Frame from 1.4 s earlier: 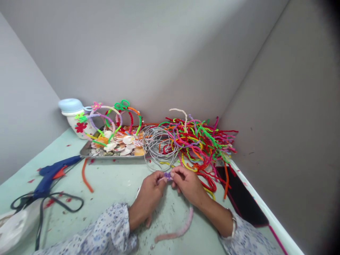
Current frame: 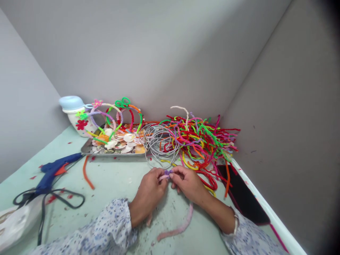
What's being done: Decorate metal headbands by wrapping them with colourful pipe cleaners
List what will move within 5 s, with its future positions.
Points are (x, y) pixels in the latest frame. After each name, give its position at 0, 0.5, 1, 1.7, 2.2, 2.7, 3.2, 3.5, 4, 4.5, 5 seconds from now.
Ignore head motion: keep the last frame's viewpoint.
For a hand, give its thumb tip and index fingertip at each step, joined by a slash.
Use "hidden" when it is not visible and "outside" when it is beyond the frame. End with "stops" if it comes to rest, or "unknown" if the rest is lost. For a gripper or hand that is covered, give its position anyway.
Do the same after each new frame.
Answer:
right hand: (171, 174)/(168, 175) (171, 175)/(170, 179) (172, 176)/(170, 179) (172, 175)/(169, 178) (172, 175)/(169, 178) (173, 176)/(170, 176) (174, 176)/(172, 178) (172, 173)/(169, 171) (175, 175)/(170, 170) (176, 177)/(170, 166) (173, 169)/(169, 165)

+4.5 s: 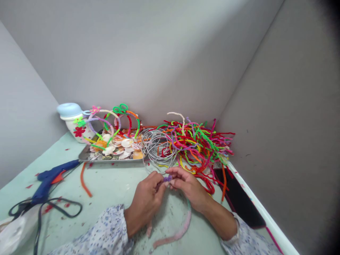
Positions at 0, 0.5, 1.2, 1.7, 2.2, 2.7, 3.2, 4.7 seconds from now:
pastel pink wrapped headband with purple flower: (167, 181) (166, 178) (167, 179) (168, 183) (168, 185) (168, 185) (166, 173) (117, 116)
left hand: (165, 183)/(164, 191) (165, 179)/(168, 185) (168, 180)/(166, 189) (168, 186)/(167, 193) (170, 187)/(170, 193) (169, 187)/(171, 193) (160, 170)/(160, 182) (167, 184)/(169, 189)
right hand: (172, 183)/(167, 172) (170, 175)/(167, 171) (170, 179)/(166, 177) (171, 180)/(169, 183) (171, 178)/(172, 185) (169, 178)/(170, 185) (173, 171)/(172, 176) (130, 116)/(132, 121)

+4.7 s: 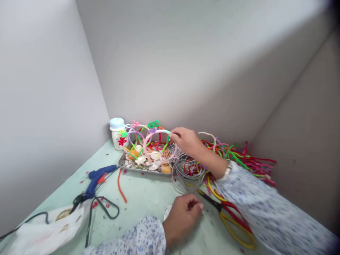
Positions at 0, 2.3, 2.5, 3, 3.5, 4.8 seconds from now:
pastel pink wrapped headband with purple flower: (158, 132) (129, 137) stops
left hand: (202, 205)/(203, 212) (200, 211)/(209, 206) (202, 214)/(208, 215) (205, 207)/(206, 215) (206, 204)/(205, 215) (200, 200)/(201, 210)
right hand: (171, 134)/(170, 138) (140, 139)/(137, 134) (153, 146)/(150, 141) (227, 195)/(223, 194) (214, 200)/(211, 203) (205, 188)/(202, 186)

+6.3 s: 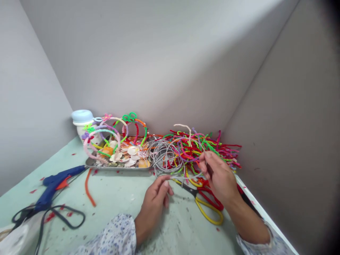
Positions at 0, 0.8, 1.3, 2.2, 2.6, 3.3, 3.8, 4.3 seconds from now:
bare metal headband: (183, 178) (177, 175) (178, 191) (185, 197) stops
left hand: (168, 181)/(171, 178) (166, 179)/(170, 184) (173, 184)/(175, 187) (179, 192)/(179, 197) (179, 194)/(179, 199) (179, 196)/(180, 201) stops
right hand: (206, 153)/(201, 160) (191, 178)/(186, 184) (189, 194)/(188, 206) (209, 155)/(206, 152) (211, 154)/(206, 148) (208, 155)/(205, 147) (221, 147)/(216, 139) (232, 143)/(227, 138)

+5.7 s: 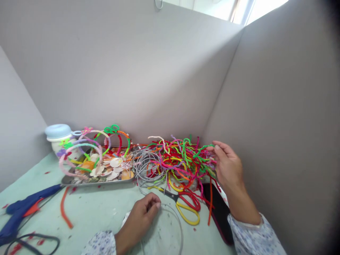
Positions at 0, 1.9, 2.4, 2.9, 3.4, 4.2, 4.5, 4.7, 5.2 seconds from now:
large bunch of colourful pipe cleaners: (181, 161) (182, 159) (182, 155) (182, 159) (178, 167) (176, 174) (172, 172) (165, 166) (154, 160)
smaller tangled bunch of colourful pipe cleaners: hidden hidden hidden hidden hidden hidden hidden (186, 144) (190, 133)
left hand: (159, 203)/(161, 208) (177, 166)/(179, 162) (184, 149)/(184, 150) unknown

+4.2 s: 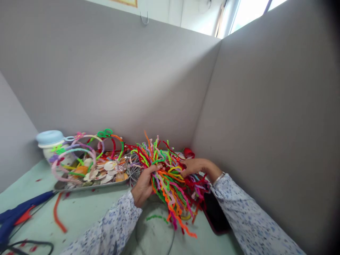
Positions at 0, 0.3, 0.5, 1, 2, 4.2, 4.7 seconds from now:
large bunch of colourful pipe cleaners: (165, 174) (161, 173) (155, 167) (143, 162) (157, 168) (166, 175) (166, 175)
smaller tangled bunch of colourful pipe cleaners: hidden hidden (175, 145) (179, 135) hidden hidden (209, 97)
bent yellow pipe cleaner: hidden hidden hidden hidden hidden (168, 126) (157, 136)
left hand: (161, 167)/(162, 166) (157, 167)/(159, 163) (153, 166)/(156, 157) (140, 157)/(146, 150) (155, 159)/(155, 158) (172, 137)/(165, 126) (159, 138)/(156, 133)

